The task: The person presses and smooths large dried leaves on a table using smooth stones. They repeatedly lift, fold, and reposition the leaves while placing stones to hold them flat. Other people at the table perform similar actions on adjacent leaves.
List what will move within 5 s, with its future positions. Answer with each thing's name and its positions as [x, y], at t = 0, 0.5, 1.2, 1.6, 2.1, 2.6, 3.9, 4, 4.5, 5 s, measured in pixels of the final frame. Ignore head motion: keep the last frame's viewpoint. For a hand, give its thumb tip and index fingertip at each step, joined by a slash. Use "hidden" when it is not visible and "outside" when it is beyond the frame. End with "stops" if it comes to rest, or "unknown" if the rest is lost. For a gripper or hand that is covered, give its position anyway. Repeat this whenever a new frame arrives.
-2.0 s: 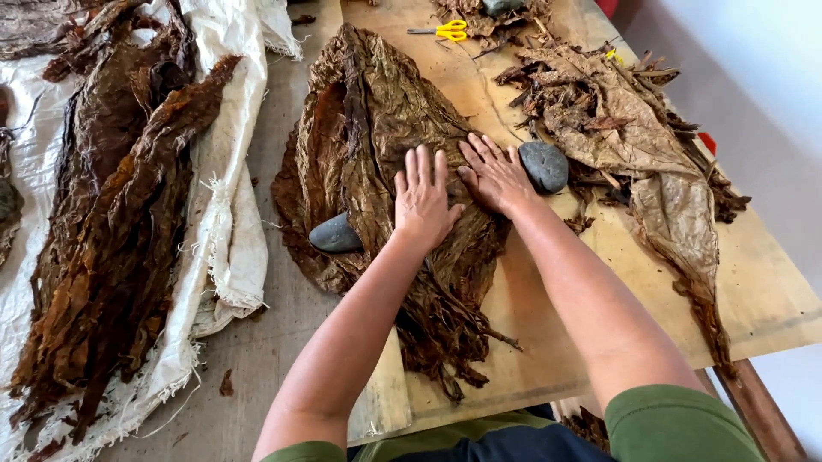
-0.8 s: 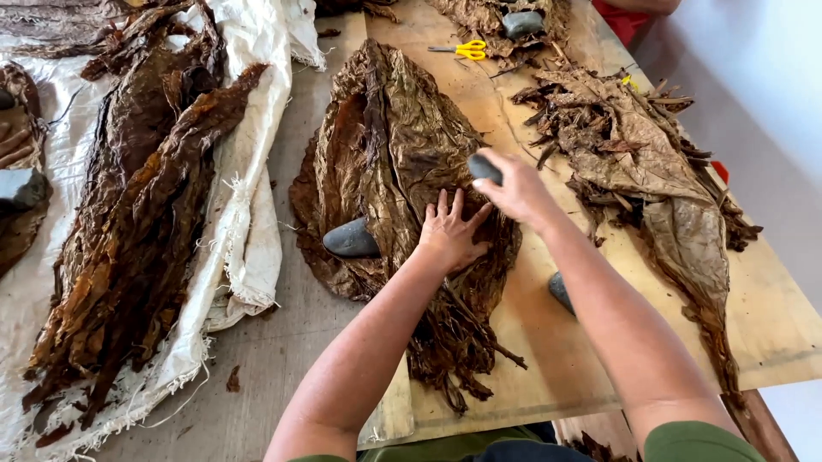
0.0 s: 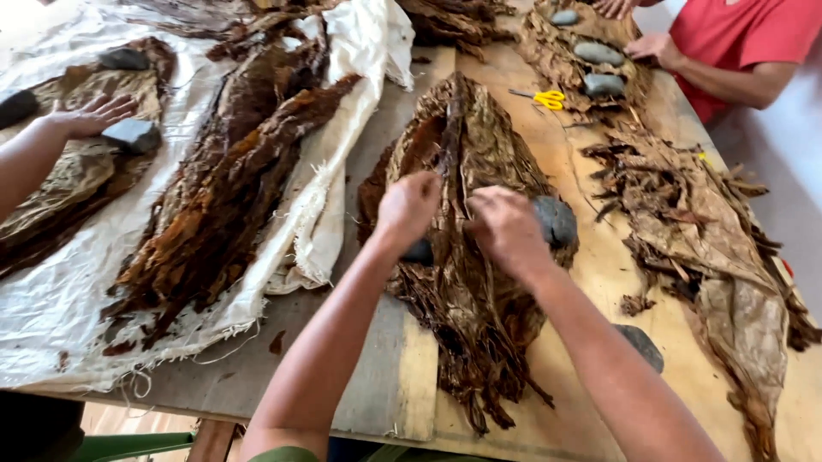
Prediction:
large dried brown leaf: [478, 225] [480, 224] [483, 223] [481, 226] [467, 232] [458, 223] [466, 209] [466, 213] [468, 212] [461, 226]
long smooth dark stone: [416, 253] [416, 253] [416, 253] [391, 261] [486, 226] [489, 223] [396, 289] [396, 294] [401, 242] [418, 258]
left hand: [444, 186]/[444, 181] [439, 201]/[426, 202] [442, 210]/[424, 203] [435, 201]/[424, 193] [438, 234]/[424, 226] [389, 237]/[377, 231] [386, 197]/[377, 204] [382, 202]/[372, 209] [376, 206]/[365, 206] [398, 174]/[382, 173]
right hand: [469, 224]/[469, 199] [407, 263]/[404, 220] [410, 260]/[400, 218] [400, 282]/[384, 238] [477, 260]/[476, 208] [478, 235]/[481, 206] [413, 313]/[402, 270] [414, 312]/[399, 268] [409, 259]/[400, 222] [450, 168]/[452, 154]

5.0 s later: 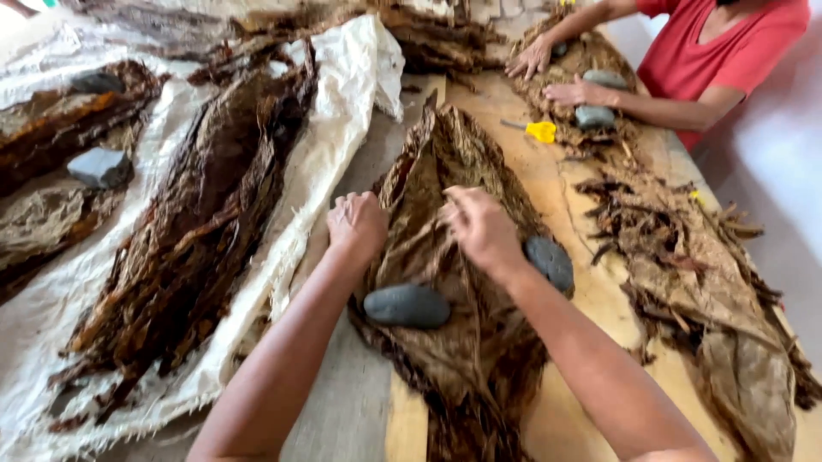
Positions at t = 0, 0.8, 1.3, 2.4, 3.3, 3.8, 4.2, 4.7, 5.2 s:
long smooth dark stone: [406, 305] [406, 305] [421, 310] [390, 292] stops
dark cracked oval stone: [548, 264] [548, 264] [548, 264] [548, 264] [548, 264] [548, 264] [548, 264] [549, 253] [646, 262]
speckled gray stone: [635, 412] [635, 412] [635, 412] [635, 412] [611, 407] [489, 366] [487, 372] stops
left hand: [385, 213]/[369, 211] [408, 177]/[403, 165] [430, 328]/[428, 282] [442, 378]/[451, 356] [460, 436]/[500, 425] outside/[498, 435] outside/[496, 438] [532, 309]/[527, 313] [539, 310]/[532, 307]
right hand: [440, 213]/[443, 196] [474, 144]/[481, 138] [479, 271]/[467, 259] [546, 375]/[532, 352] [588, 434]/[602, 380] [485, 398]/[478, 345] [521, 314]/[519, 284] [537, 269]/[555, 240] [645, 259]/[650, 241]

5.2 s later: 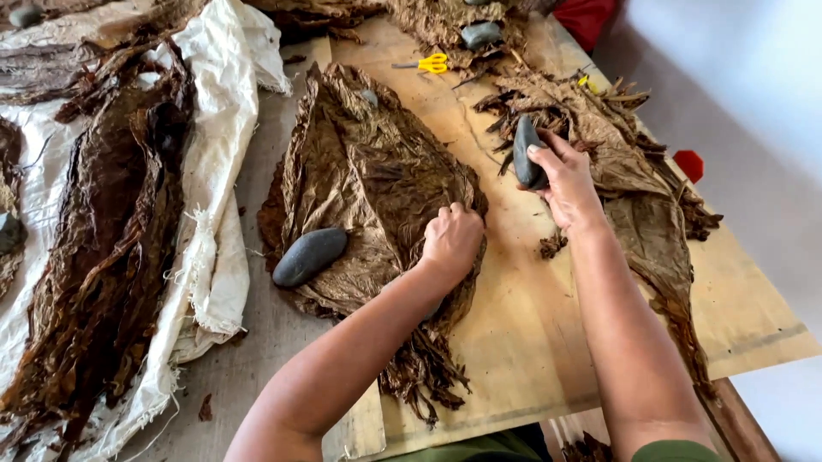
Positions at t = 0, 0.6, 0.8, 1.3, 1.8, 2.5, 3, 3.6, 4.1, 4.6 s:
dark cracked oval stone: [528, 151] [518, 167] [519, 166] [467, 179] [449, 195] [486, 207] [485, 215] [485, 215] [491, 201] [516, 208]
speckled gray stone: [416, 298] [416, 298] [416, 298] [416, 298] [416, 298] [424, 299] [370, 243] [406, 271] [423, 309] [414, 307]
left hand: [465, 231]/[458, 230] [455, 223]/[449, 221] [450, 219]/[447, 220] [488, 254]/[474, 230] [471, 301]/[459, 264] [417, 326]/[433, 272] [364, 266]/[372, 216] [414, 301]/[401, 246] [442, 298]/[427, 280] [443, 215]/[412, 168]
right hand: [525, 149]/[531, 131] [516, 162]/[519, 144] [517, 163]/[519, 145] [461, 201]/[459, 161] [455, 221]/[447, 179] [493, 230]/[487, 193] [436, 287]/[421, 280] [446, 307]/[424, 303] [484, 217]/[496, 183] [453, 177]/[458, 182]

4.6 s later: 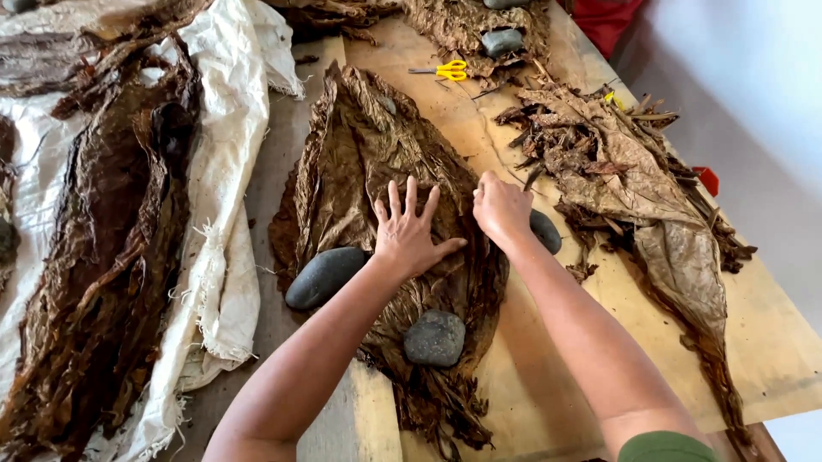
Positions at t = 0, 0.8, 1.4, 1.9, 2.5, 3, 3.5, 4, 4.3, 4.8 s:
large dried brown leaf: [392, 231] [389, 228] [393, 228] [390, 231] [390, 231] [390, 231] [406, 230] [389, 223] [396, 228] [391, 212]
dark cracked oval stone: [543, 232] [543, 232] [543, 232] [519, 231] [477, 189] [465, 207] [458, 201] stops
rounded blue-gray stone: hidden hidden hidden hidden hidden hidden hidden hidden [413, 90] [481, 118]
left hand: [468, 240]/[434, 187] [462, 227]/[413, 170] [468, 235]/[436, 180] [489, 247]/[485, 202] [493, 253]/[461, 183] [440, 219]/[436, 182] [348, 136]/[332, 128] [312, 116]/[311, 104] [342, 146]/[337, 142] [310, 123]/[317, 121]
right hand: [474, 194]/[478, 200] [448, 165]/[464, 170] [465, 181]/[480, 176] [508, 241]/[507, 203] [472, 181]/[480, 164] [467, 228]/[476, 187] [419, 115]/[416, 111] [379, 101]/[380, 93] [413, 110]/[421, 88] [421, 111]/[429, 113]

